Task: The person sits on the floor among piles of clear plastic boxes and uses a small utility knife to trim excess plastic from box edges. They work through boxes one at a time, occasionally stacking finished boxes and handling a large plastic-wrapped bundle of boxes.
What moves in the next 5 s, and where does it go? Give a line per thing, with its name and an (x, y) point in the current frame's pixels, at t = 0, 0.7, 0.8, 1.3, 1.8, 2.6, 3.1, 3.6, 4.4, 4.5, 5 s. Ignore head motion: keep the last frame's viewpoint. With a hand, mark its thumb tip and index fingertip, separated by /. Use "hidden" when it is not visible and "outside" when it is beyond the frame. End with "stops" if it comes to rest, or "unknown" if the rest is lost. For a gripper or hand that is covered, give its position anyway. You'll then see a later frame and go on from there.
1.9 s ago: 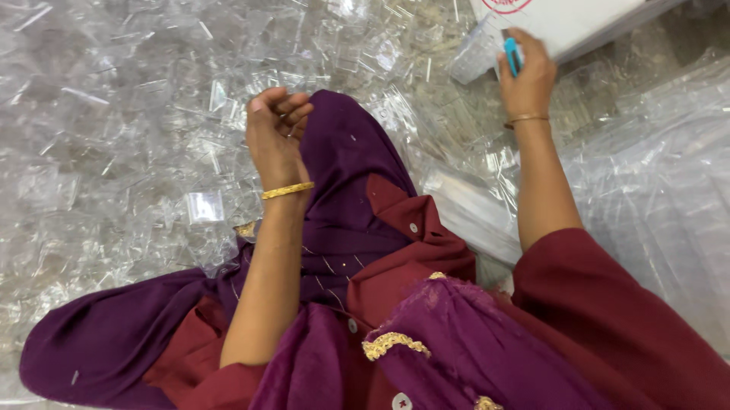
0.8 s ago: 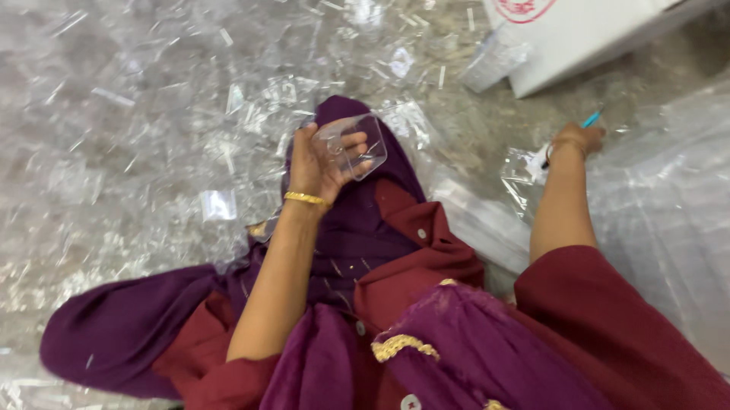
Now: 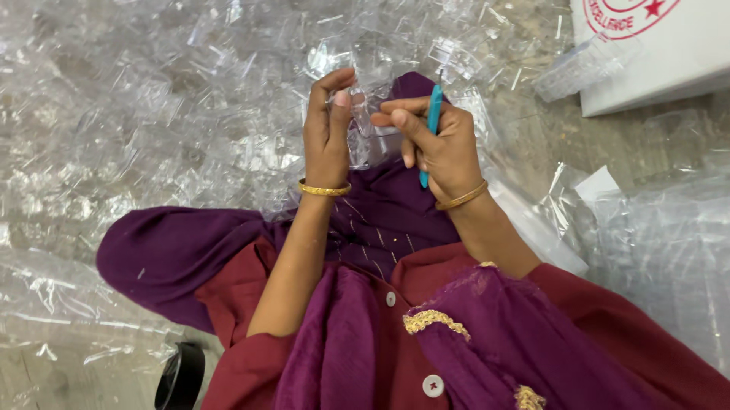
blue utility knife: (431, 128) (400, 142) (404, 146) (363, 199) (418, 132) (392, 145) (363, 188) (397, 140) (397, 154) (394, 152) (401, 171)
clear plastic box: (367, 128) (346, 124) (337, 116) (342, 117) (367, 128) (312, 129) (313, 129) (345, 134) (325, 138) stops
left hand: (344, 97)/(348, 75) (293, 99)/(318, 96) (289, 103)/(312, 98) (294, 109)/(311, 105) (329, 123)/(346, 97) (278, 103)/(303, 99) (278, 105)/(303, 100) (299, 111)/(319, 95) (277, 118)/(307, 115) (275, 118)/(307, 117) (284, 117)/(308, 118)
right hand: (399, 115)/(390, 109) (386, 149)/(384, 118) (388, 147)/(382, 129) (361, 183)/(356, 178) (386, 124)/(377, 112) (376, 145)/(372, 121) (355, 182)/(354, 171) (368, 144)/(376, 145) (378, 155)/(375, 127) (380, 150)/(379, 133) (364, 180)/(370, 151)

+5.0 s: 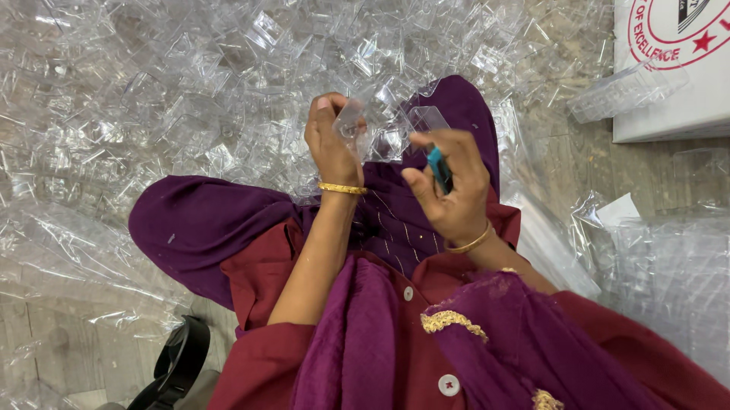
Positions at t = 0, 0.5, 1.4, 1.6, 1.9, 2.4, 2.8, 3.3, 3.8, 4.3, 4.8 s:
blue utility knife: (438, 167) (612, 126) (470, 140) (442, 136) (424, 135) (410, 144) (428, 137) (394, 180) (398, 143) (382, 177) (418, 130)
clear plastic box: (358, 129) (597, 93) hidden hidden hidden hidden hidden hidden hidden hidden hidden
clear plastic box: (427, 128) (427, 128) (411, 129) (395, 133) (372, 141) (367, 134) (368, 126) (330, 129) (327, 131) (323, 135) (354, 147)
left hand: (324, 103)/(347, 107) (386, 105)/(395, 92) (413, 150)/(408, 106) (391, 153)/(390, 113) (362, 137)/(357, 112) (356, 130)/(356, 106) (337, 107)/(350, 98) (302, 101)/(322, 101) (290, 103)/(316, 102) (289, 108)/(314, 107) (335, 108)/(356, 122)
right hand: (400, 171)/(410, 143) (592, 112)/(581, 113) (450, 121)/(439, 113) (415, 120)/(401, 120) (399, 132)/(388, 131) (388, 150)/(383, 142) (387, 149)/(383, 140) (368, 178)/(360, 138) (387, 141)/(386, 135) (365, 180)/(366, 172) (403, 131)/(406, 119)

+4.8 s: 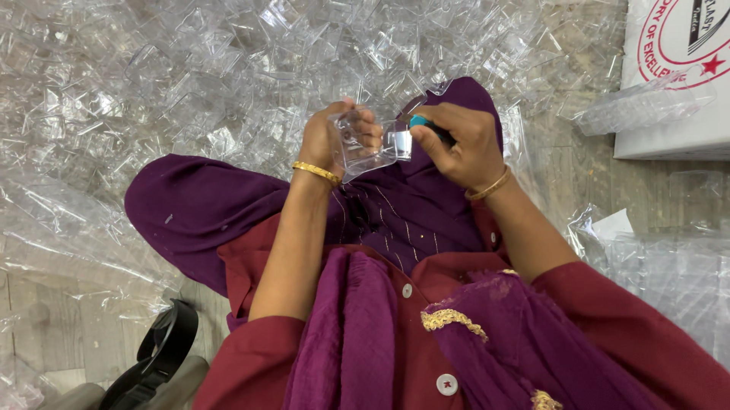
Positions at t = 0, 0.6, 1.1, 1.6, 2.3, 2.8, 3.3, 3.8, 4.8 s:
blue utility knife: (429, 128) (407, 202) (456, 138) (605, 117) (567, 115) (429, 149) (413, 153) (375, 196) (415, 152)
clear plastic box: (362, 140) (367, 140) (372, 132) (600, 102) hidden hidden hidden hidden hidden
clear plastic box: (396, 141) (396, 141) (396, 141) (396, 141) (396, 141) (380, 126) (335, 121) (333, 119) (341, 125)
left hand: (345, 99)/(364, 115) (356, 107)/(373, 120) (356, 98)/(377, 112) (359, 90)/(372, 86) (339, 97)/(347, 89) (338, 103)/(363, 106) (311, 88)/(328, 96) (305, 90)/(328, 96) (315, 95)/(339, 94)
right hand: (413, 128)/(417, 116) (407, 200)/(406, 187) (432, 136)/(430, 127) (587, 110)/(587, 99) (544, 115)/(548, 111) (406, 152)/(395, 141) (398, 149)/(398, 128) (370, 186)/(370, 177) (404, 144)/(403, 134)

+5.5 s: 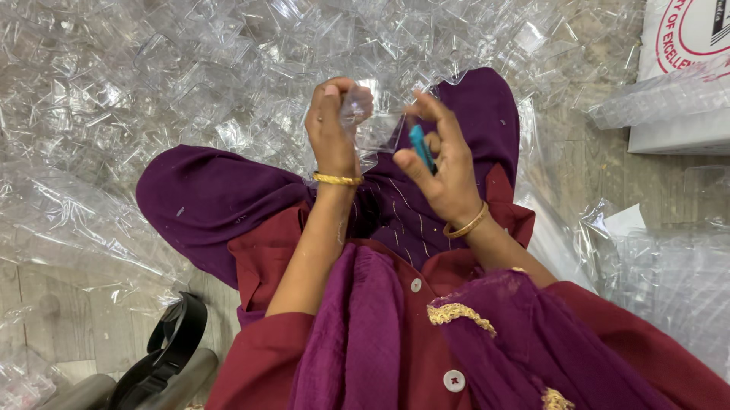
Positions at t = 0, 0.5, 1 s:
blue utility knife: (421, 148) (450, 133) (471, 132)
clear plastic box: (367, 117) (389, 119) (396, 105)
left hand: (328, 87)/(351, 84) (338, 91)/(367, 88) (369, 117)/(361, 78)
right hand: (403, 154)/(421, 103) (407, 164)/(419, 86) (429, 128)/(431, 115)

